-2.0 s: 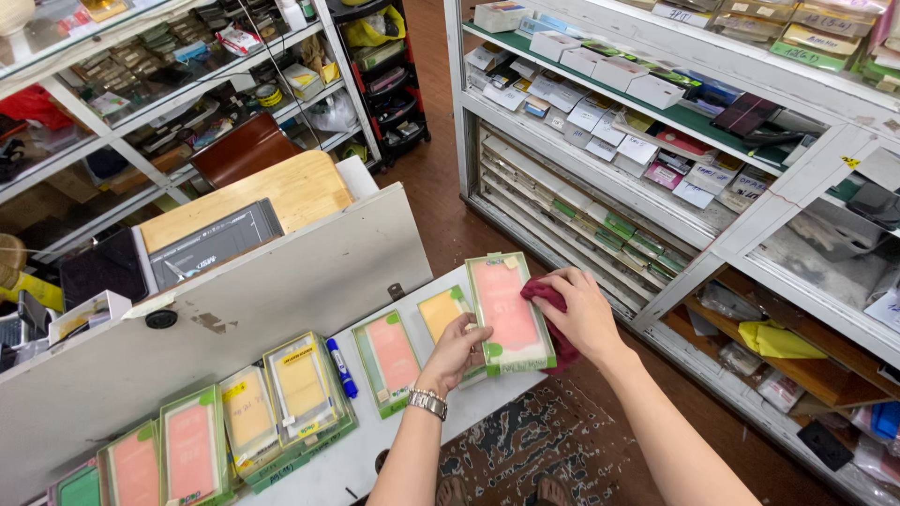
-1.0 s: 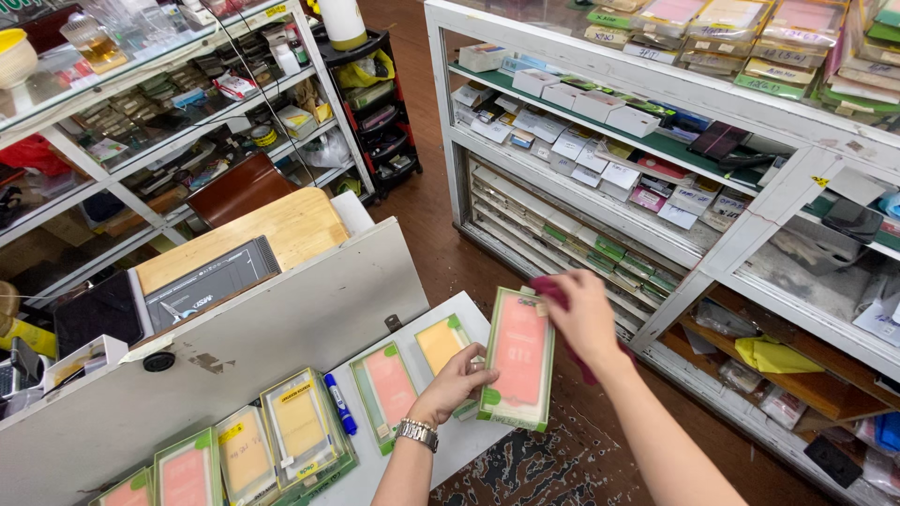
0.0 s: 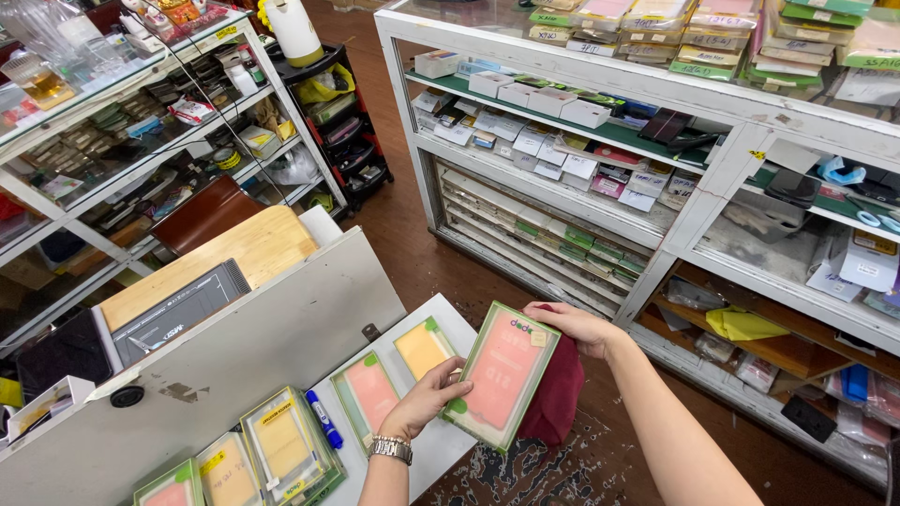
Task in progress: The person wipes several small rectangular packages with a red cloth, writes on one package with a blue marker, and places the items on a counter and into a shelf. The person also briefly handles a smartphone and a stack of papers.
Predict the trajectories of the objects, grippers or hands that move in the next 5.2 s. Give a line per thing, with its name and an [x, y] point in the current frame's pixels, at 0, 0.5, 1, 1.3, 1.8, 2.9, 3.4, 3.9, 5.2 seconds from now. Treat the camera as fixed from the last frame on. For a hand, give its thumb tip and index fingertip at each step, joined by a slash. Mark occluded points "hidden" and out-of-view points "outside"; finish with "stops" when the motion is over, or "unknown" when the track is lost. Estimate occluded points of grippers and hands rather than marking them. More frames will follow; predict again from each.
dark red cloth: [557, 394] [550, 352] [528, 367] [512, 350] [473, 326] [508, 402] [521, 359] [455, 351] [566, 340]
pink phone case in green package: [501, 374] [491, 352] [457, 322] [449, 319] [429, 317] [365, 388] stops
yellow phone case in green package: [423, 351] [423, 351] [423, 351] [423, 351] [423, 351] [400, 344] [397, 322] [420, 307] [474, 356]
left hand: [471, 384]/[468, 364] [463, 360]/[455, 345] [438, 340]/[442, 335] [440, 337]/[438, 334] [423, 335]/[422, 330] [435, 386]/[422, 386] [422, 355]/[430, 355] [441, 338]/[447, 335] [479, 364]/[479, 359]
right hand: [529, 312]/[519, 320] [548, 278]/[530, 294] [499, 306]/[498, 285] [495, 322]/[494, 301] [469, 339]/[462, 311] [484, 387]/[482, 369] [516, 316]/[512, 305] [461, 367]/[445, 340] [486, 329]/[478, 304]

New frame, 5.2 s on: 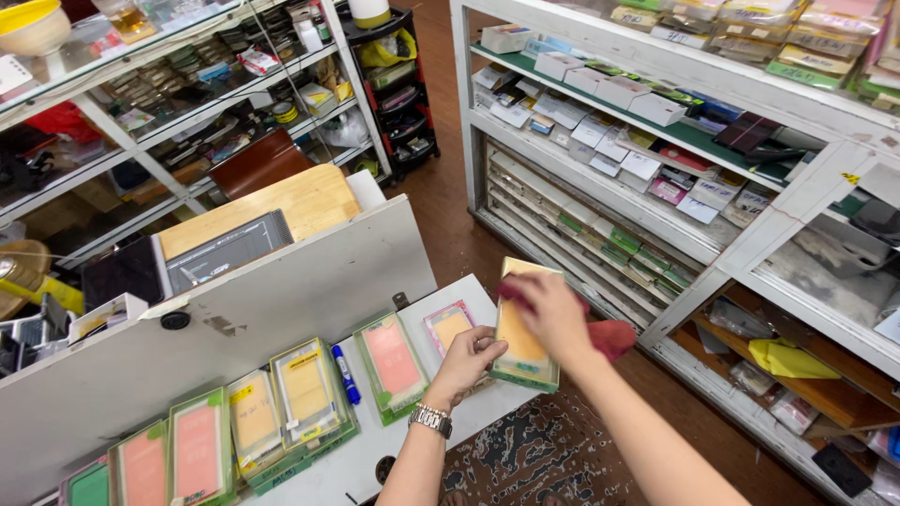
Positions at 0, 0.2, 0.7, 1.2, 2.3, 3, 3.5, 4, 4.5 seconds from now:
dark red cloth: [598, 335] [570, 334] [548, 353] [536, 360] [535, 353] [545, 343] [511, 330] [485, 350] [474, 280]
yellow phone case in green package: [526, 329] [495, 317] [426, 315] [430, 317] [457, 316] [459, 311] [440, 329] [433, 331] [398, 342]
phone case in pink-edged package: [450, 327] [450, 327] [450, 327] [450, 327] [420, 302] [487, 321] [479, 351] [456, 356] [435, 360]
left hand: [504, 345]/[504, 341] [472, 340]/[472, 335] [420, 340]/[426, 345] [426, 350]/[433, 350] [459, 340]/[466, 346] [455, 325]/[469, 330] [450, 337]/[461, 338] [449, 336]/[451, 330] [413, 346]/[423, 347]
right hand: [517, 311]/[512, 286] [559, 274]/[566, 265] [533, 312]/[539, 306] [524, 324]/[528, 319] [532, 308]/[539, 299] [545, 303]/[550, 295] [500, 332]/[501, 314] [485, 351]/[483, 330] [486, 235]/[497, 224]

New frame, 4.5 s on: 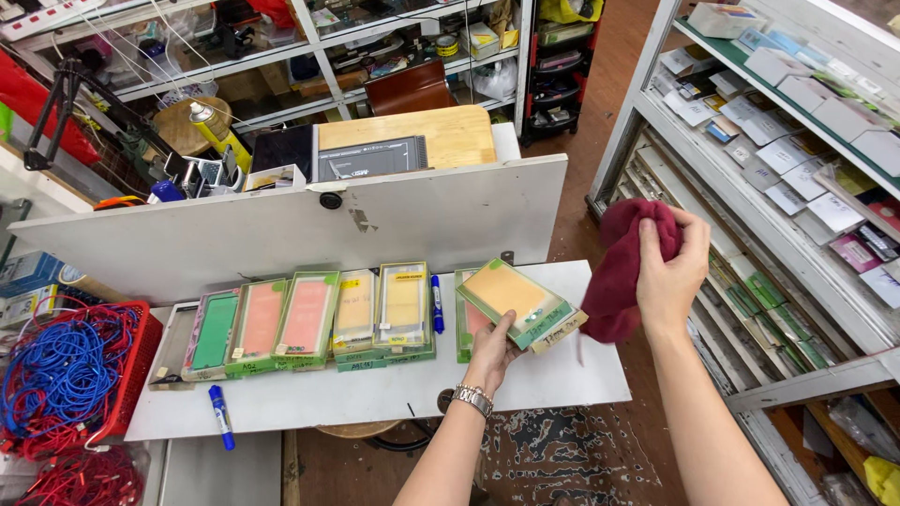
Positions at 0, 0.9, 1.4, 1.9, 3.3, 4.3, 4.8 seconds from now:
dark red cloth: [619, 270] [584, 343] stops
yellow phone case in green package: [513, 301] [541, 310] [530, 308] [529, 307] [545, 297] [537, 301] [577, 273]
phone case in pink-edged package: [560, 332] [562, 358] [547, 356] [546, 356] [575, 294] [550, 359] [585, 340]
blue marker: [436, 304] [436, 304] [448, 289] [460, 278] [641, 338] [571, 316] [640, 331]
blue marker cap: hidden hidden hidden hidden hidden [480, 327] [522, 284]
left hand: [511, 311]/[517, 316] [474, 301]/[464, 301] [464, 322]/[457, 311] [473, 298]/[467, 296] [621, 340]/[591, 353] [496, 322]/[496, 333] [557, 281]/[549, 287]
right hand: [645, 229]/[662, 222] [562, 315]/[575, 307] [549, 324]/[576, 302] [548, 314]/[573, 294] [646, 336]/[656, 337] [549, 328]/[568, 328] [624, 307]/[637, 297]

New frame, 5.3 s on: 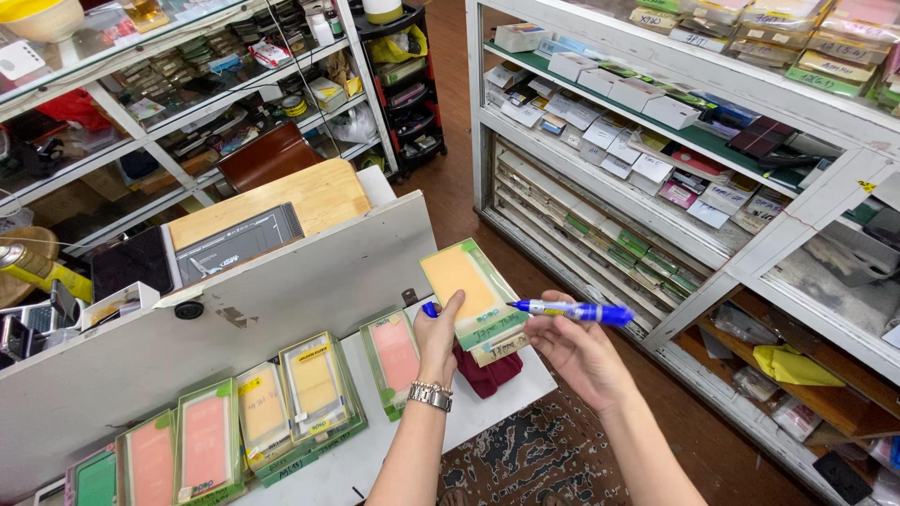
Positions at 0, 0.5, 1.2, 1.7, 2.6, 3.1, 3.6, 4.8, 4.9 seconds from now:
yellow phone case in green package: [471, 290] [468, 287] [464, 286] [466, 284] [463, 282] [463, 283] [463, 282] [456, 277] [454, 277]
phone case in pink-edged package: [501, 346] [490, 354] [484, 355] [487, 350] [488, 347] [491, 346] [493, 345] [491, 332] [492, 332]
blue marker: [572, 311] [539, 356] [530, 357] [537, 349] [538, 348] [546, 342] [554, 341] [567, 332] [556, 343]
left hand: [460, 293]/[448, 303] [459, 290]/[448, 298] [456, 289]/[446, 291] [457, 287]/[448, 285] [455, 286]/[446, 288] [454, 286]/[446, 285] [454, 286]/[444, 290] [446, 281]/[433, 295] [445, 280]/[432, 295]
right hand: [554, 318]/[541, 298] [504, 346]/[514, 338] [495, 348]/[504, 341] [503, 339]/[509, 334] [505, 336]/[511, 333] [511, 330]/[518, 326] [519, 327]/[527, 321] [533, 324]/[538, 324] [523, 335]/[528, 336]

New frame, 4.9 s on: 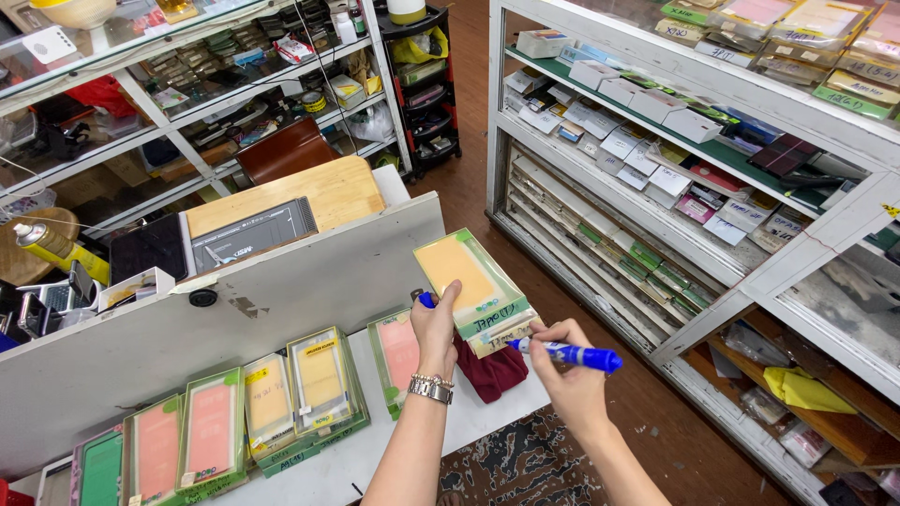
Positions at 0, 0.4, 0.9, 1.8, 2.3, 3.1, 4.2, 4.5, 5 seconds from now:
yellow phone case in green package: [467, 280] [467, 277] [464, 275] [466, 277] [464, 276] [461, 278] [457, 279] [457, 302] [470, 332]
phone case in pink-edged package: [501, 337] [503, 334] [501, 332] [500, 335] [498, 335] [495, 336] [495, 334] [488, 353] [497, 377]
blue marker: [567, 353] [548, 363] [545, 359] [555, 358] [557, 353] [571, 350] [593, 344] [589, 330] [548, 327]
blue marker cap: [426, 299] [427, 296] [424, 296] [424, 297] [422, 297] [419, 299] [417, 300] [423, 318] [448, 348]
left hand: [456, 282]/[442, 296] [456, 281]/[441, 295] [455, 280]/[441, 294] [453, 281]/[439, 295] [452, 280]/[437, 295] [449, 282]/[438, 294] [446, 284]/[434, 297] [453, 305]/[443, 305] [471, 345]/[453, 352]
right hand: [533, 343]/[538, 344] [514, 354]/[522, 347] [512, 351]/[519, 345] [520, 347]/[527, 347] [523, 343]/[530, 341] [536, 337]/[543, 335] [558, 327]/[563, 327] [561, 319]/[564, 318] [537, 321]/[534, 323]

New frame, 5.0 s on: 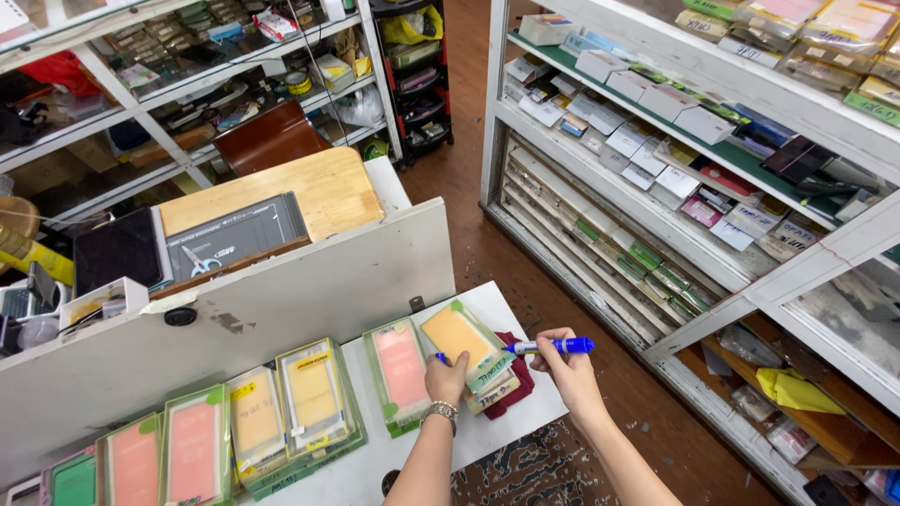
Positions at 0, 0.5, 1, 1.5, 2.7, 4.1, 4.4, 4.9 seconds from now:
yellow phone case in green package: [464, 342] [443, 345] stops
blue marker: [551, 346] [489, 338] [447, 342] [410, 341] [367, 397] hidden hidden hidden
blue marker cap: [442, 358] [447, 350] [413, 359] [377, 362] hidden hidden hidden hidden
clear case package with yellow label: [312, 392] [312, 392] [312, 392] [312, 392] [317, 368] [337, 395] [329, 385] [311, 391]
left hand: [465, 355]/[446, 362] [460, 356]/[450, 343] [417, 364]/[405, 363] [383, 367]/[375, 369] [305, 376]/[318, 379] [268, 435]/[273, 428] [246, 417]/[256, 408] [248, 418]/[263, 411]
right hand: [541, 340]/[536, 341] [482, 333]/[480, 338] [440, 333]/[438, 346] [401, 337]/[400, 349] [371, 355]/[362, 354] [394, 393]/[391, 380] [379, 389]/[382, 373] [360, 395]/[372, 371]

